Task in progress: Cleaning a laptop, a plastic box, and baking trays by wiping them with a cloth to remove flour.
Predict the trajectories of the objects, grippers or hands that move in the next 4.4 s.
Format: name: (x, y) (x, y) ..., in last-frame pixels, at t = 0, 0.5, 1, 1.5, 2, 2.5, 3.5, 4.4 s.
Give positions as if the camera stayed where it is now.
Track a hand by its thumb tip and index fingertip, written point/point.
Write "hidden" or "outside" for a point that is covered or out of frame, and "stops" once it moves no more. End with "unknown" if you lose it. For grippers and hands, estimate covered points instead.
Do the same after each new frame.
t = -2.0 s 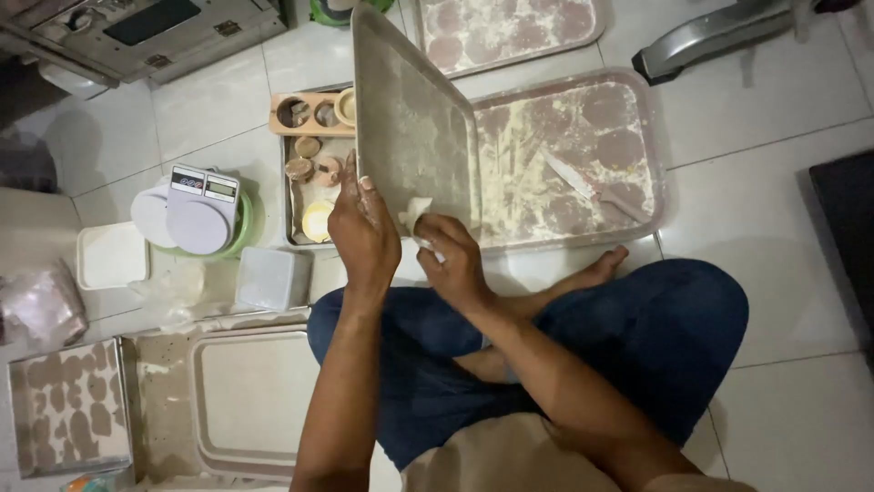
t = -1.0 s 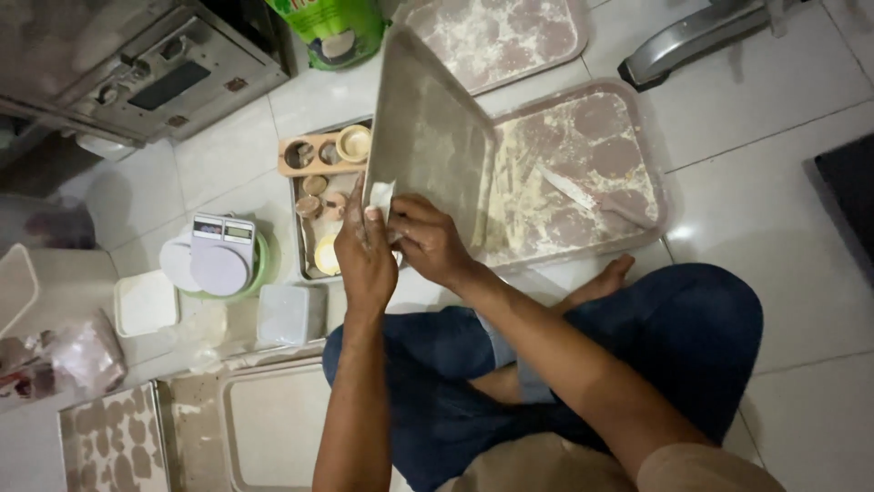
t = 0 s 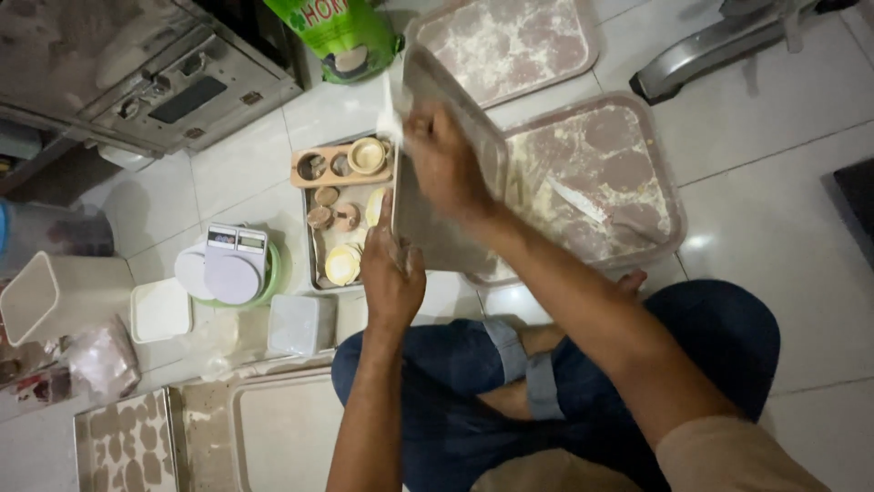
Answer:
beige plastic tray: (457, 164) (442, 183) (444, 205) (447, 215) (465, 206) (472, 209) (474, 198) (490, 197)
small white wiping cloth: (392, 120) (395, 46) (403, 76) (386, 121) (473, 143) (430, 104) (460, 148) (505, 171)
left hand: (410, 255)/(390, 195) (405, 259)/(390, 198) (416, 277)/(396, 213) (413, 227)/(381, 153) (419, 228)/(400, 146) (436, 225)/(421, 143) (442, 182)/(427, 134) (450, 180)/(434, 133)
right hand: (408, 134)/(404, 131) (404, 64)/(399, 59) (425, 99)/(399, 64) (404, 144)/(383, 114) (476, 161)/(468, 151) (426, 123)/(423, 107) (459, 149)/(452, 140) (508, 175)/(510, 162)

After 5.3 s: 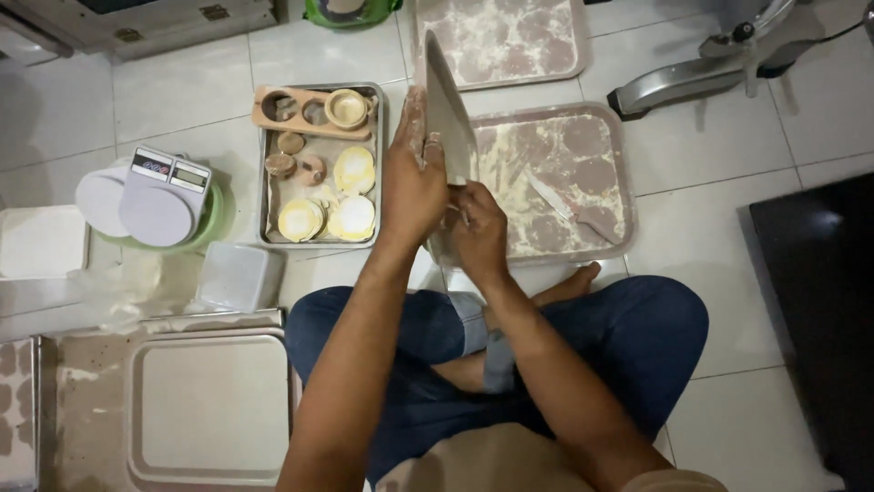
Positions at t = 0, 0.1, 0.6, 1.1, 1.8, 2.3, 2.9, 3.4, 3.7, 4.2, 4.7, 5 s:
beige plastic tray: (451, 144) (455, 153) (453, 151) (448, 160) (446, 168) (438, 164) (431, 162) (431, 153) (433, 173) (427, 164) (439, 157) (431, 163)
small white wiping cloth: (457, 191) (469, 215) (459, 216) (430, 214) (502, 172) (478, 192) (446, 178) (406, 149) (454, 126) (401, 53) (477, 137) (452, 122)
left hand: (432, 144)/(424, 96) (434, 149)/(428, 102) (419, 171)/(413, 100) (411, 175)/(398, 105) (403, 176)/(387, 106) (405, 175)/(389, 104) (403, 178)/(387, 111) (399, 176)/(384, 110) (402, 185)/(388, 109) (395, 179)/(389, 104) (408, 182)/(438, 150) (391, 186)/(374, 125)
right hand: (448, 216)/(441, 195) (468, 224)/(464, 210) (456, 231)/(453, 212) (435, 236)/(427, 227) (507, 184)/(518, 166) (486, 196)/(484, 182) (450, 188)/(449, 172) (401, 176)/(397, 162) (456, 141)/(448, 124) (406, 76)/(397, 52) (478, 133)/(482, 142) (455, 128)/(455, 109)

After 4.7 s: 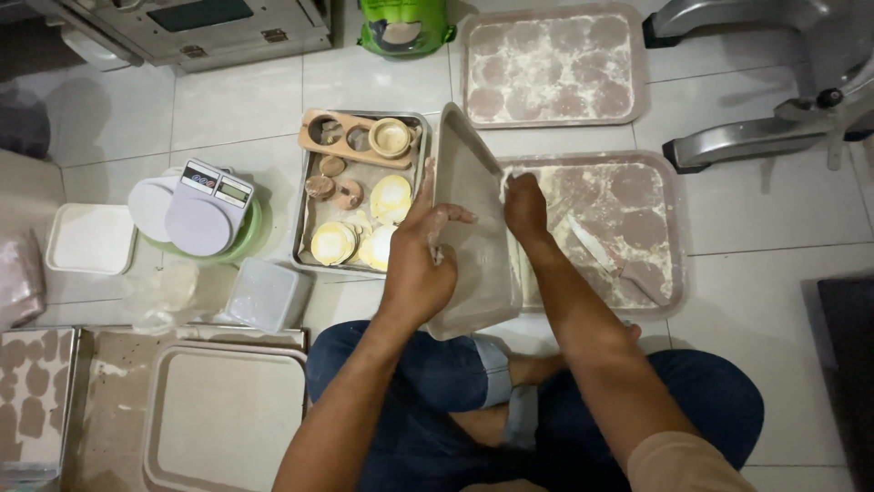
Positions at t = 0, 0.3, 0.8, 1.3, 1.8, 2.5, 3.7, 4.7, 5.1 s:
beige plastic tray: (477, 230) (466, 229) (461, 241) (455, 242) (458, 240) (457, 240) (468, 247) (461, 274) (472, 255)
small white wiping cloth: (509, 180) (487, 170) (506, 198) (494, 248) (495, 257) (473, 268) (457, 214) (494, 227) (510, 195)
left hand: (441, 252)/(476, 224) (422, 251)/(409, 185) (413, 268)/(397, 200) (419, 291)/(398, 217) (419, 289)/(397, 217) (423, 267)/(397, 215) (425, 300)/(404, 222) (426, 341)/(393, 258) (459, 369)/(429, 313)
right hand: (511, 177)/(513, 186) (489, 176)/(490, 158) (506, 215)/(500, 201) (492, 250)/(494, 241) (495, 265)/(499, 249) (485, 276)/(486, 261) (469, 239)/(464, 229) (494, 234)/(493, 226) (510, 190)/(524, 172)

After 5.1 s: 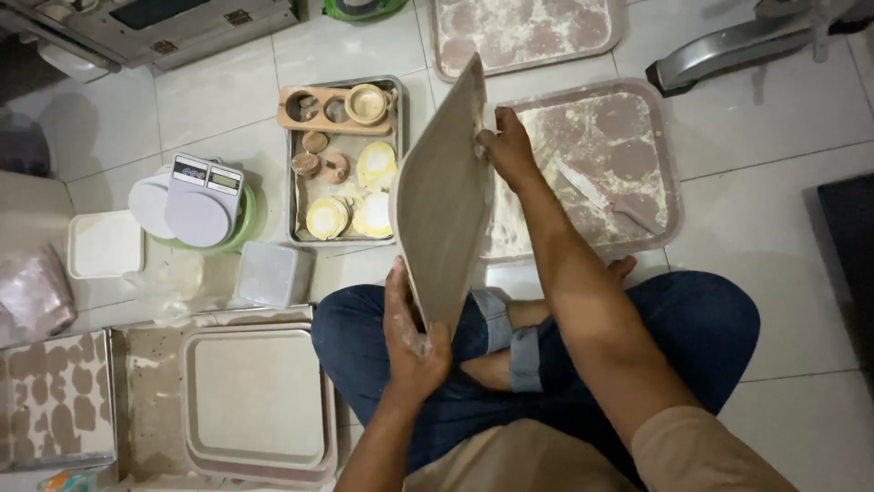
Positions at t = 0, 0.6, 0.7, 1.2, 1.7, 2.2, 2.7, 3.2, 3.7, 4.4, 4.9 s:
beige plastic tray: (444, 205) (429, 218) (431, 215) (428, 208) (433, 210) (428, 211) (425, 208) (433, 207) (428, 208) (426, 213) (437, 212)
small white wiping cloth: (482, 139) (452, 136) (436, 118) (455, 155) (460, 181) (481, 186) (469, 204) (460, 154) (460, 155) (458, 162) (461, 165)
left hand: (436, 313)/(396, 264) (409, 255)/(398, 179) (411, 256)/(400, 172) (406, 259)/(395, 176) (405, 262)/(379, 183) (399, 263)/(378, 181) (398, 251)/(383, 168) (407, 243)/(396, 159) (404, 239)/(392, 156) (400, 241)/(385, 162) (411, 228)/(396, 173)
right hand: (480, 134)/(492, 113) (450, 148)/(450, 139) (433, 131)/(438, 130) (462, 148)/(460, 156) (461, 201)/(464, 192) (486, 196)/(488, 191) (471, 209)/(476, 199) (477, 156)/(468, 161) (471, 152)/(462, 156) (468, 167)/(465, 157) (463, 168)/(459, 185)

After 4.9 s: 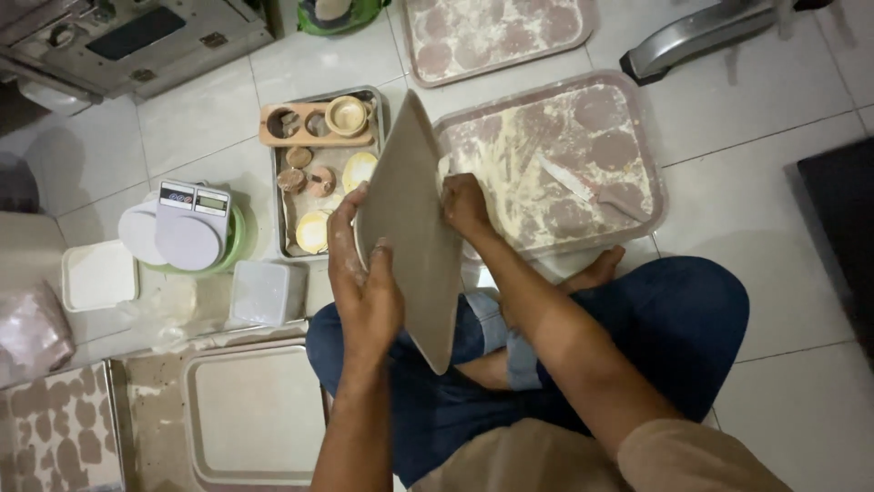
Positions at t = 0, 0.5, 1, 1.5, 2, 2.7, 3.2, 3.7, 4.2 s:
beige plastic tray: (411, 230) (422, 233) (419, 233) (408, 231) (403, 236) (404, 219) (395, 211) (399, 201) (366, 226)
small white wiping cloth: (445, 172) (419, 127) (416, 117) (424, 127) (434, 165) (451, 207) (446, 223) (424, 237) (488, 213)
left hand: (386, 248)/(366, 195) (397, 262)/(383, 191) (395, 271)/(378, 189) (372, 272)/(359, 194) (370, 269)/(355, 193) (368, 237)/(342, 195) (382, 279)/(310, 223) (383, 269)/(319, 205) (322, 295)/(232, 210)
right hand: (447, 175)/(444, 193) (421, 120)/(419, 117) (412, 135)/(411, 133) (425, 142)/(429, 138) (427, 162)/(437, 169) (456, 215)/(448, 202) (455, 232)/(443, 223) (434, 260)/(429, 251) (490, 213)/(504, 208)

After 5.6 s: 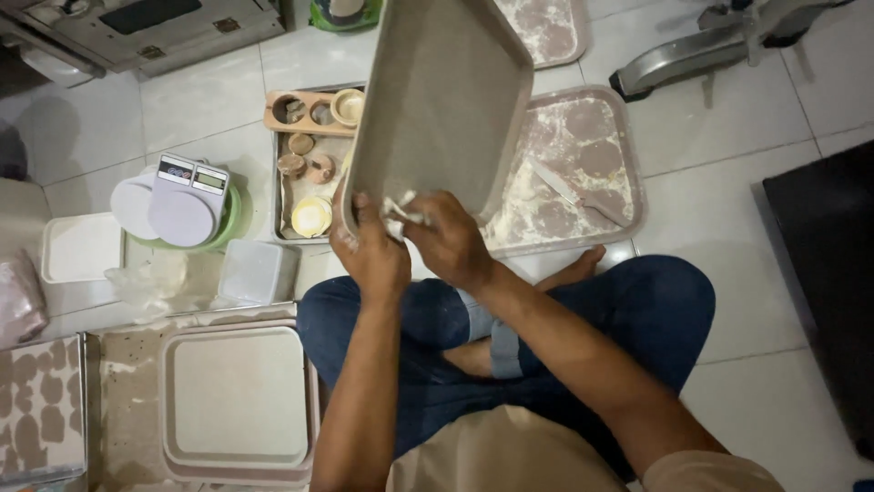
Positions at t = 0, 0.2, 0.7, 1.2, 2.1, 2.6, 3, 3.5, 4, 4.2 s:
beige plastic tray: (437, 107) (423, 114) (425, 106) (425, 101) (396, 116) (411, 121) (413, 138) (406, 144) (410, 150) (410, 155)
small white wiping cloth: (402, 215) (441, 214) (482, 154) (484, 197) (460, 186) (398, 175) (461, 103) (481, 103) hidden hidden
left hand: (360, 195)/(351, 170) (341, 199)/(330, 174) (335, 197)/(324, 158) (327, 204)/(314, 173) (317, 209)/(295, 183) (333, 208)/(321, 185) (347, 219)/(332, 194) (325, 223)/(312, 214) (296, 234)/(292, 226) (301, 240)/(287, 231)
right hand: (399, 224)/(402, 209) (442, 218)/(437, 205) (497, 165)/(489, 151) (485, 202)/(480, 202) (478, 191)/(471, 184) (404, 191)/(400, 179) (466, 129)/(473, 121) (481, 122)/(475, 104) (555, 139)/(549, 150) (559, 143)/(554, 158)

